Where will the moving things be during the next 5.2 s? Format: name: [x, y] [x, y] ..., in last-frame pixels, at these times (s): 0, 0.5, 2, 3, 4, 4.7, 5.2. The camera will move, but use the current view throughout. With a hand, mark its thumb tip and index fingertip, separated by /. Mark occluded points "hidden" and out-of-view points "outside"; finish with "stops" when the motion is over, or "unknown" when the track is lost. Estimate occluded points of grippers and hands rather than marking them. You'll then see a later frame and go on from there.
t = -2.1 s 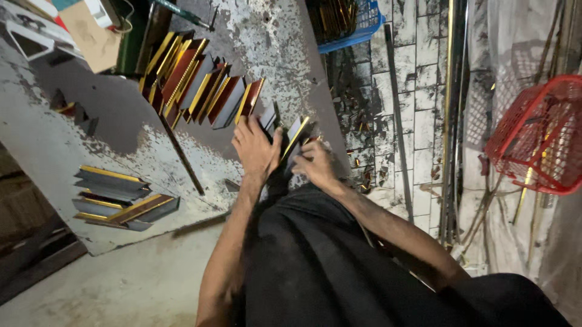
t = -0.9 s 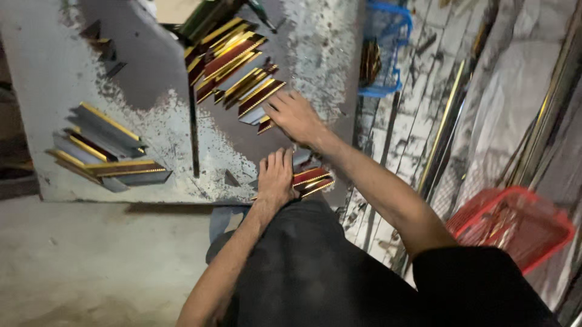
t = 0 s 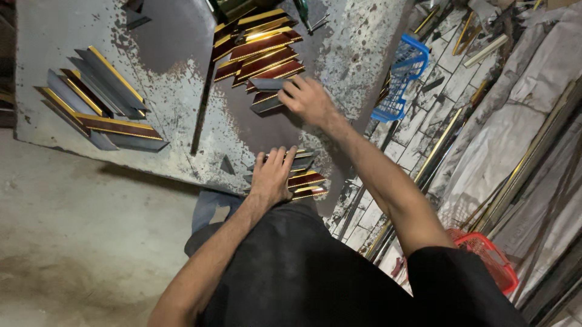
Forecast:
bunch of red, gold and grey frame moulding pieces: [301, 177] [302, 177] [300, 174] [301, 174] [299, 169] [299, 165] [295, 158]
right hand: [287, 101]/[278, 89] [294, 114]/[278, 97] [280, 79]/[272, 63] [283, 133]/[285, 127] [276, 86]/[263, 69] [269, 81]/[256, 65] [280, 67]/[268, 41]

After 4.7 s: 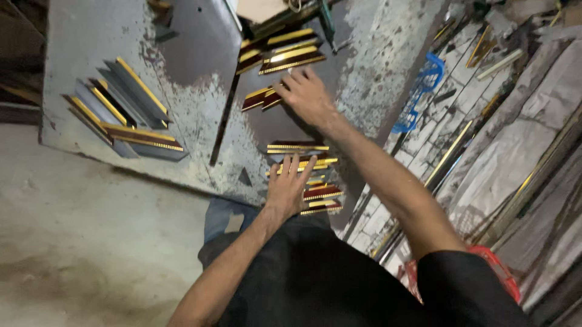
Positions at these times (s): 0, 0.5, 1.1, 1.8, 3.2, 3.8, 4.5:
bunch of red, gold and grey frame moulding pieces: [313, 179] [309, 172] [307, 164] [305, 164] [293, 159] [296, 149] [304, 137]
left hand: [304, 204]/[314, 156] [304, 207]/[314, 158] [305, 209]/[315, 159] [306, 209]/[316, 159] [262, 180]/[256, 161] [269, 203]/[263, 203] [297, 173]/[292, 194]
right hand: [288, 95]/[277, 79] [300, 81]/[290, 56] [306, 86]/[287, 70] [276, 74]/[264, 67] [308, 217]/[292, 203] [295, 206]/[288, 187] [314, 158]/[324, 128]

